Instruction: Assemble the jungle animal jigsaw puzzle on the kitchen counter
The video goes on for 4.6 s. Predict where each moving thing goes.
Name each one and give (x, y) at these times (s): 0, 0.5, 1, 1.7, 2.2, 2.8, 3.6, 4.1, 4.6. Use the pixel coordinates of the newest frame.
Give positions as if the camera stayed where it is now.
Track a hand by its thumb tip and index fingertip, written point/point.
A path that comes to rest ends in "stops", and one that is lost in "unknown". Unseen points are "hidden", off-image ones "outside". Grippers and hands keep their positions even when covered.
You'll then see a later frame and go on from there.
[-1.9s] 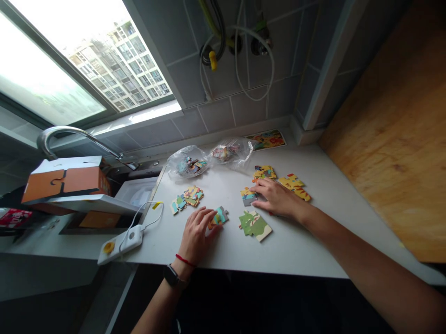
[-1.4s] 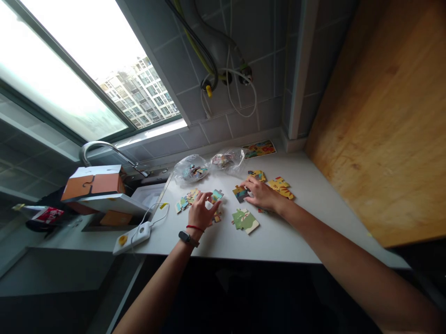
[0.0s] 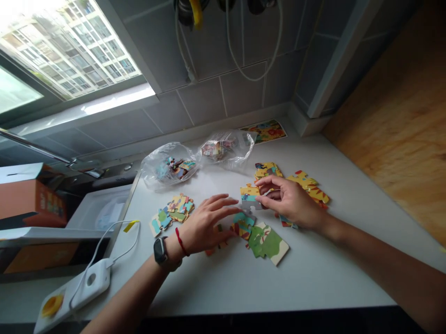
teal puzzle piece with red and yellow edge: (244, 225) (239, 223) (240, 223) (240, 223) (236, 212) (233, 210) stops
gray, teal and yellow puzzle piece: (250, 196) (241, 197) (237, 197) (239, 199) (231, 193) (206, 225) stops
yellow puzzle piece with purple-gray stripe: (215, 247) (215, 247) (215, 247) (215, 247) (215, 247) (215, 247) (215, 246) (225, 235) (258, 188)
left hand: (235, 232)/(241, 213) (237, 234)/(237, 218) (235, 232)/(238, 219) (235, 232)/(237, 219) (232, 224)/(230, 207) (195, 198)/(212, 199) (211, 252)/(208, 222) (240, 242)/(224, 222) (246, 223)/(239, 200)
right hand: (256, 198)/(256, 187) (251, 203)/(246, 190) (250, 205)/(240, 196) (251, 218)/(241, 209) (252, 215)/(239, 202) (249, 229)/(242, 223) (251, 219)/(241, 217) (247, 231)/(237, 216) (262, 185)/(254, 172)

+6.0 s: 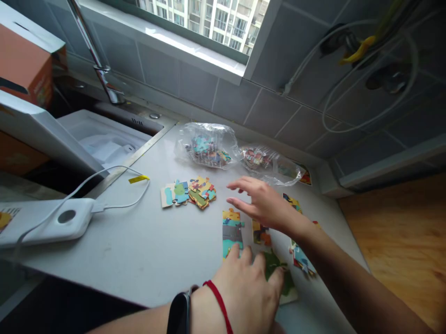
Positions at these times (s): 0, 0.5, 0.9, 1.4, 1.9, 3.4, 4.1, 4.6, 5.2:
teal puzzle piece with red and yellow edge: (233, 246) (233, 246) (233, 246) (233, 246) (236, 256) (241, 265) stops
gray, teal and yellow puzzle piece: (232, 224) (232, 224) (232, 224) (232, 224) (234, 232) (229, 237) stops
yellow puzzle piece with purple-gray stripe: (261, 233) (261, 233) (261, 233) (261, 233) (261, 233) (272, 224) stops
yellow puzzle piece with pink and teal marks: (203, 187) (218, 190) (254, 234) (252, 226) (253, 225) (256, 229) stops
left hand: outside/(280, 270) (273, 324)/(265, 270) (222, 234)/(226, 222) (232, 250)/(244, 221) (222, 246)/(233, 224) (217, 250)/(232, 226) (243, 219)/(243, 217) (249, 223)/(244, 220) (258, 230)/(252, 227)
right hand: (229, 201)/(227, 190) (220, 200)/(216, 182) (265, 240)/(250, 221) (256, 243)/(254, 214) (259, 236)/(253, 217) (278, 225)/(271, 212) (275, 229)/(270, 211) (308, 215)/(305, 206) (328, 267)/(321, 241)

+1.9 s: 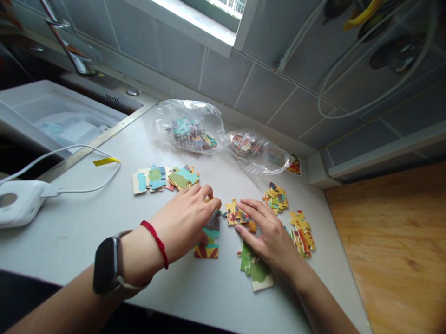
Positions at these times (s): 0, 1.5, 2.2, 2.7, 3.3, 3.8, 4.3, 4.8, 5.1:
yellow puzzle piece with purple-gray stripe: (248, 225) (254, 212) (255, 209) stops
orange puzzle piece with spiky mane pattern: hidden hidden hidden (303, 236) (304, 243) (312, 247) (209, 286) (241, 277) (263, 259)
left hand: (201, 234)/(213, 212) (194, 238)/(212, 213) (221, 206)/(222, 204) (227, 210)/(223, 207) (236, 217)/(231, 214) (214, 249)/(238, 223) (203, 235)/(225, 208) (210, 230)/(227, 206) (216, 235)/(234, 213)
right hand: (240, 224)/(235, 204) (261, 213)/(253, 199) (257, 217)/(255, 199) (293, 203)/(292, 195) (307, 254)/(304, 229) (317, 259)/(313, 236) (214, 320)/(205, 273) (249, 301)/(241, 270) (273, 275)/(262, 255)

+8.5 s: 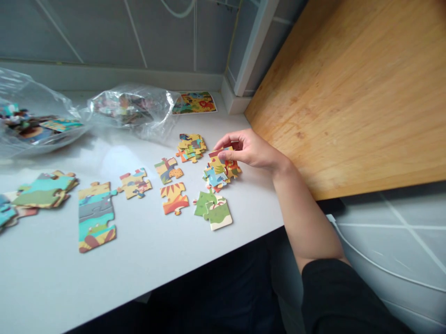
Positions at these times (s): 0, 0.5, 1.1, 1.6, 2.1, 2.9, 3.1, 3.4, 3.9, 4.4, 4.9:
orange puzzle piece with spiky mane pattern: (174, 198) (174, 198) (174, 198) (162, 204) (160, 205) (159, 211) (159, 213) (154, 212) stops
yellow puzzle piece with small lion face: (223, 164) (222, 164) (204, 165) (187, 198) (185, 198) (188, 202) stops
right hand: (216, 157)/(214, 152) (215, 158)/(209, 149) (200, 167)/(190, 147) (184, 188)/(187, 186) (182, 184)/(184, 185) (203, 149)/(202, 154) (220, 130)/(221, 135) (210, 148)/(209, 144) (196, 184)/(191, 176) (190, 167)/(180, 160) (201, 154)/(201, 145)

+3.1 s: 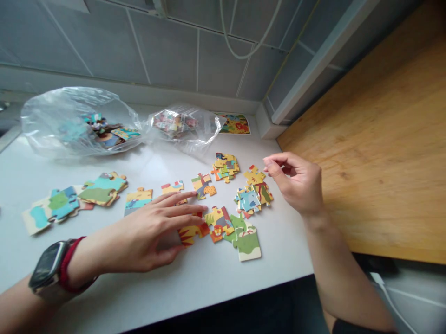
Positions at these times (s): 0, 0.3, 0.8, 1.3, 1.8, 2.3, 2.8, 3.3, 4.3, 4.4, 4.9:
orange puzzle piece with spiky mane pattern: (193, 231) (189, 229) (186, 227) (188, 227) (188, 227) (189, 222) (187, 210) stops
yellow puzzle piece with large orange patch: hidden hidden hidden (220, 172) (220, 172) (228, 175) (222, 197) (210, 205) (207, 206) stops
left hand: (174, 240)/(207, 223) (181, 234)/(202, 225) (184, 236)/(196, 215) (185, 236)/(196, 216) (185, 237)/(195, 217) (185, 229)/(201, 216) (186, 215)/(194, 203) (185, 214)/(191, 196) stops
right hand: (267, 162)/(264, 165) (252, 176)/(248, 170) (229, 206)/(225, 197) (225, 187)/(216, 178) (236, 176)/(235, 166) (229, 180)/(229, 163) (226, 198)/(223, 174) (211, 207)/(210, 191) (207, 208)/(205, 192) stops

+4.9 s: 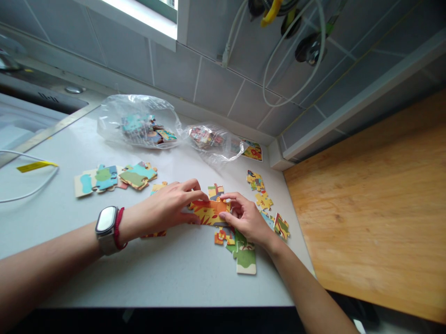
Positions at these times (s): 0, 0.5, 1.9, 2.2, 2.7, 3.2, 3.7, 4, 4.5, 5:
orange puzzle piece with spiky mane pattern: (202, 212) (202, 212) (220, 223) (221, 223) (222, 221) (230, 218) (242, 198) (233, 203) (230, 200) (229, 199)
yellow puzzle piece with small lion face: (224, 235) (224, 235) (224, 235) (224, 235) (224, 235) (224, 235) (227, 225) (217, 225) stops
yellow puzzle piece with large orange patch: (220, 212) (221, 213) (249, 198) (243, 197) (248, 195) (248, 195) hidden hidden hidden (247, 202)
left hand: (196, 213)/(205, 203) (195, 213)/(208, 200) (201, 221)/(213, 214) (200, 232)/(217, 225) (204, 214)/(220, 189) (204, 209)/(218, 189) (208, 272)/(229, 234) (201, 255)/(217, 235) (201, 238)/(213, 224) (207, 244)/(225, 219)
right hand: (220, 214)/(219, 200) (222, 214)/(219, 201) (253, 195)/(248, 183) (249, 196)/(248, 181) (219, 230)/(216, 215) (231, 228)/(227, 206) (237, 209)/(239, 191) (234, 211)/(229, 195) (238, 209)/(229, 199) (236, 209)/(236, 186)

